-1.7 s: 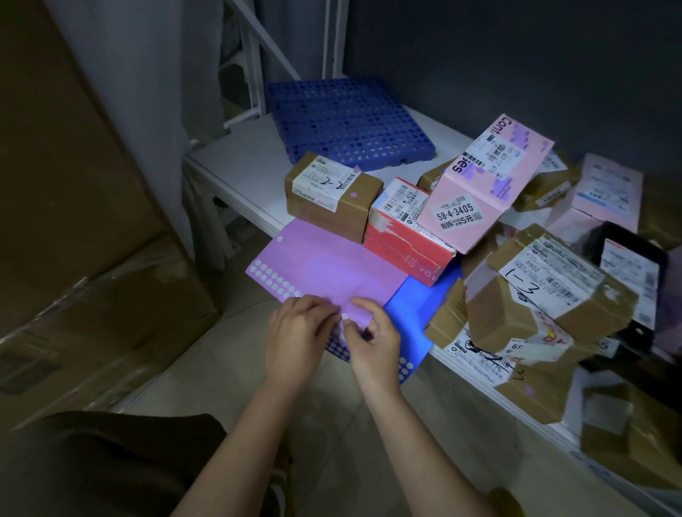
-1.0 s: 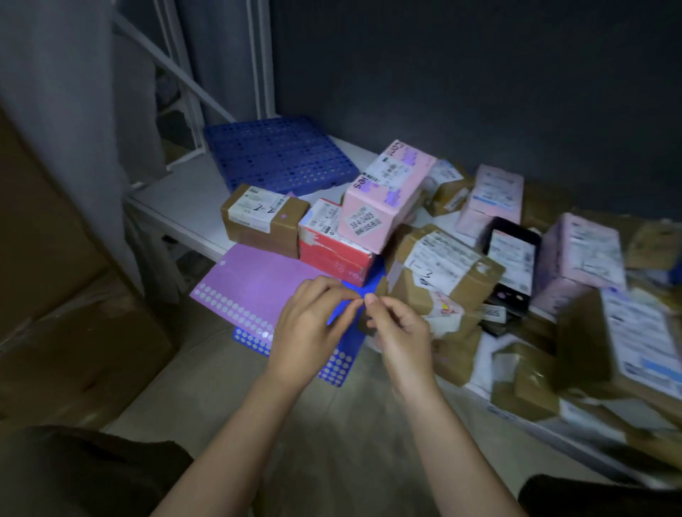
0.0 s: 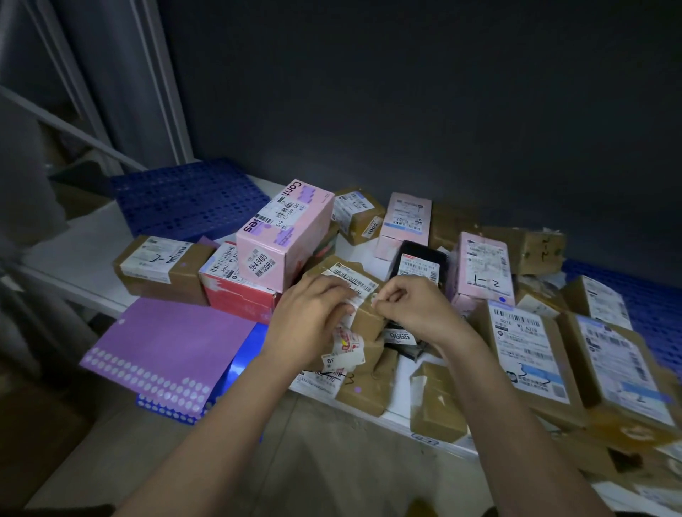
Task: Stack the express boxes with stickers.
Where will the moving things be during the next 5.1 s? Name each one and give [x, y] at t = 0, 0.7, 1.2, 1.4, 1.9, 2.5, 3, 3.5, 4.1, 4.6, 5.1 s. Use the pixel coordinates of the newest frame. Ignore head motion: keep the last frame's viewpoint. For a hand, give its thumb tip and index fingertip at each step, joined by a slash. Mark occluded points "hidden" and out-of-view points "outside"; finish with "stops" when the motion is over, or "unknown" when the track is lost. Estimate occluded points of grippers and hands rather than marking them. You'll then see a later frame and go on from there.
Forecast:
pink box with purple print: [285, 233] [289, 224] [307, 210] [335, 217] [353, 257] [318, 243] [313, 248] [448, 238] [430, 251] [425, 274] [428, 202]
small brown taped box: [354, 290] [399, 253] hidden hidden hidden hidden hidden [374, 260] stops
left hand: [351, 304]/[348, 298] [300, 257]/[257, 219] [307, 260]/[259, 218] [306, 276]/[271, 214] [311, 220]/[305, 213] [272, 198]/[316, 202] [237, 206]/[251, 208] [312, 237]/[314, 240] [359, 242]/[362, 238] [343, 232]/[348, 224] [394, 225]/[399, 213]
right hand: [370, 304]/[374, 302] [396, 263]/[427, 235] [345, 229]/[348, 221] [350, 200]/[350, 205] [374, 244]/[347, 236] [359, 297]/[403, 208] [321, 335]/[387, 219] [434, 260]/[485, 235] [400, 262]/[443, 243] [391, 226]/[412, 201] [406, 206]/[441, 172]

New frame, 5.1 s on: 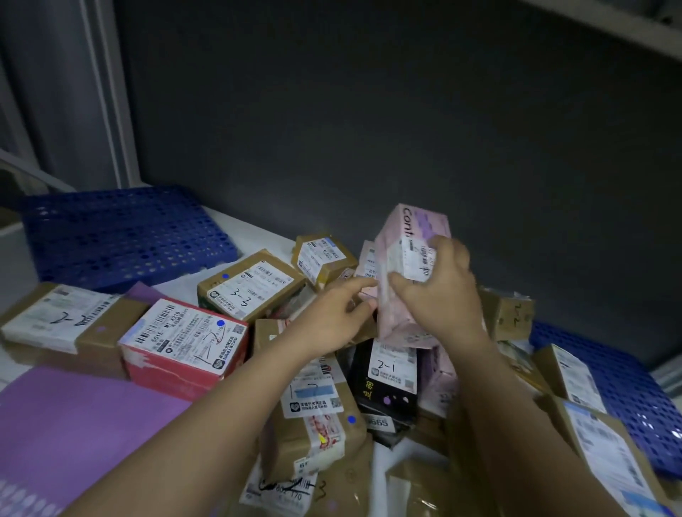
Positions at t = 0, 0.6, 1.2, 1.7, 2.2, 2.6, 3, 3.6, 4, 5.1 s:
pink box with purple print: [411, 267] [283, 234] [298, 242] [283, 239] stops
pink box with blue-striped label: [368, 267] [368, 267] [368, 267] [378, 267] [378, 268] [394, 233] [350, 247] [351, 302] [335, 428] [333, 394]
left hand: [378, 296]/[382, 279] [277, 220]/[257, 229] [294, 211]/[292, 207] [349, 267]/[352, 272] [339, 266]/[347, 265] [344, 253]/[347, 253] [324, 220]/[291, 213] [270, 305]/[187, 273] [324, 418]/[305, 355] [306, 366]/[302, 377]
right hand: [391, 273]/[429, 238] [324, 234]/[315, 231] [381, 263]/[372, 257] [354, 281]/[388, 273] [344, 277]/[390, 256] [376, 239]/[426, 227] [354, 320]/[423, 211] [419, 347]/[449, 316] [417, 412]/[419, 351] [383, 374]/[361, 393]

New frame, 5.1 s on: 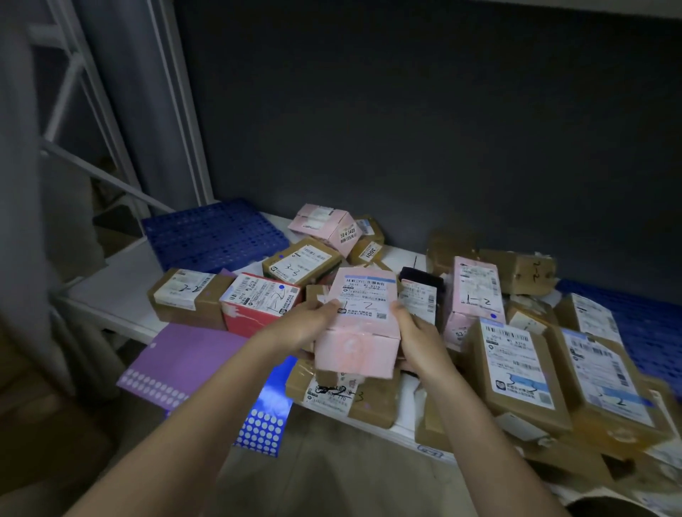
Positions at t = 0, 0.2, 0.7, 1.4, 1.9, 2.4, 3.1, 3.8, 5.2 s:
pink box with blue-striped label: [360, 320] [369, 305] stops
blue dot sticker: hidden hidden hidden hidden hidden hidden hidden [249, 403] [383, 357]
left hand: [338, 296]/[338, 308] [345, 283]/[339, 293] [245, 348]/[251, 342] [232, 418]/[233, 401] [226, 412]/[236, 404] [242, 410]/[242, 403] [242, 404]/[246, 404] [244, 402]/[249, 399] [367, 364]/[353, 351]
right hand: [392, 301]/[379, 317] [398, 287]/[383, 298] [310, 370]/[305, 362] [255, 431]/[266, 408] [255, 421]/[253, 404] [255, 417]/[253, 392] [259, 417]/[255, 393] [260, 414]/[252, 391] [386, 359]/[383, 357]

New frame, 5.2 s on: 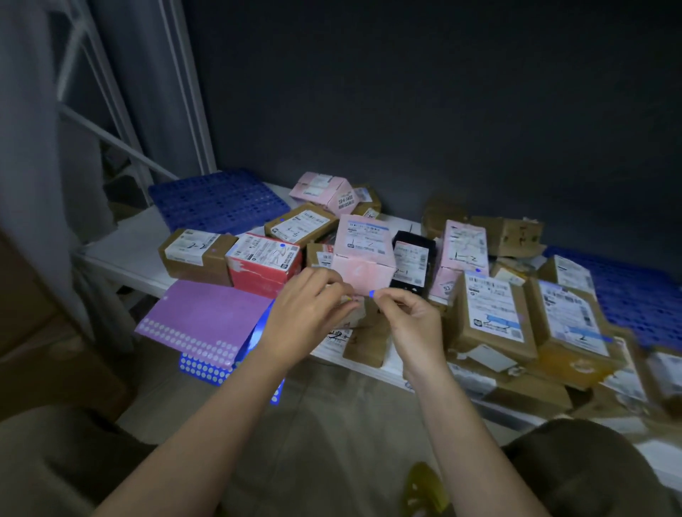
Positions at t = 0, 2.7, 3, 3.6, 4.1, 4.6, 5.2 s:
pink box with blue-striped label: [364, 253] [395, 200] [398, 206] [398, 203] stops
brown box marked 3-1: [443, 217] [450, 219] [436, 172] [364, 184] [357, 206] [367, 238] [391, 247]
left hand: [358, 297]/[346, 288] [408, 199]/[408, 188] [397, 174]/[391, 177] [340, 162]/[325, 159] [318, 178]/[322, 176] [328, 208]/[331, 209] [305, 277]/[314, 270]
right hand: [375, 295]/[372, 292] [437, 204]/[452, 214] [433, 165]/[455, 165] [416, 187]/[383, 196] [379, 229]/[380, 211] [401, 246]/[383, 247] [383, 267]/[402, 241]

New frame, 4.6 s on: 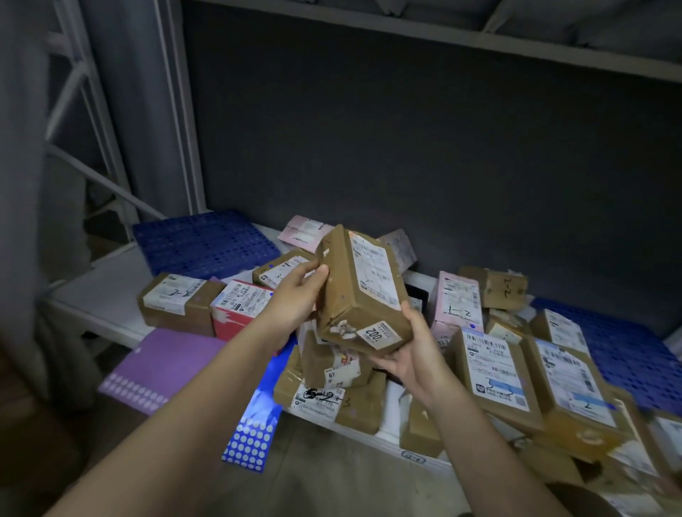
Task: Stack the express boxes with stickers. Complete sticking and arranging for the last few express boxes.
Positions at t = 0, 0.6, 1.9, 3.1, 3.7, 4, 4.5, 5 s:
brown box marked 3-1: [362, 291] [387, 300] [389, 304] [389, 304] [391, 304] [394, 304] [394, 305] [386, 299]
blue dot sticker: hidden hidden [274, 417] [328, 379] [411, 313] [410, 313] [411, 315] hidden
left hand: [326, 264]/[328, 264] [297, 333]/[307, 326] [266, 420]/[270, 417] [321, 378]/[320, 375] [380, 291]/[363, 280] [381, 292]/[374, 279] [379, 294]/[371, 280] [349, 284]/[338, 278]
right hand: [400, 304]/[381, 304] [381, 326]/[401, 298] [275, 433]/[280, 421] [329, 381]/[328, 379] [411, 306]/[407, 309] [408, 315]/[410, 309] [426, 303]/[429, 294] [382, 288]/[376, 283]

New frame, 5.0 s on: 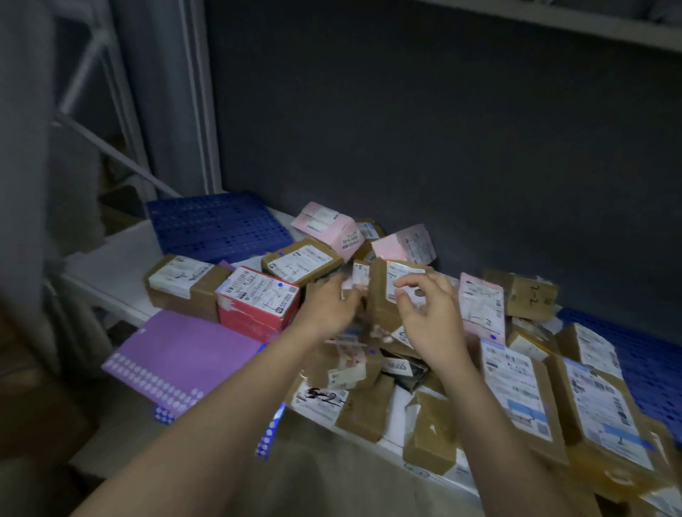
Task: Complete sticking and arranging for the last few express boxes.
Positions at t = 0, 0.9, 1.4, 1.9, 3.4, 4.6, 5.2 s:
brown box marked 3-1: [400, 302] hidden hidden hidden [370, 287] hidden hidden
red box with white label: [257, 304] [257, 304] [257, 304] [257, 304] [242, 229] [220, 179] [205, 178]
left hand: [361, 282]/[350, 274] [141, 242]/[147, 238] [165, 253]/[175, 245] [196, 257]/[200, 259] [211, 224]/[218, 226] [216, 186]/[208, 180] [235, 209]/[230, 198]
right hand: [397, 290]/[391, 285] [176, 240]/[183, 233] [187, 259]/[194, 231] [229, 264]/[222, 237] [238, 253]/[270, 197] [227, 191]/[236, 183] [266, 215]/[270, 197]

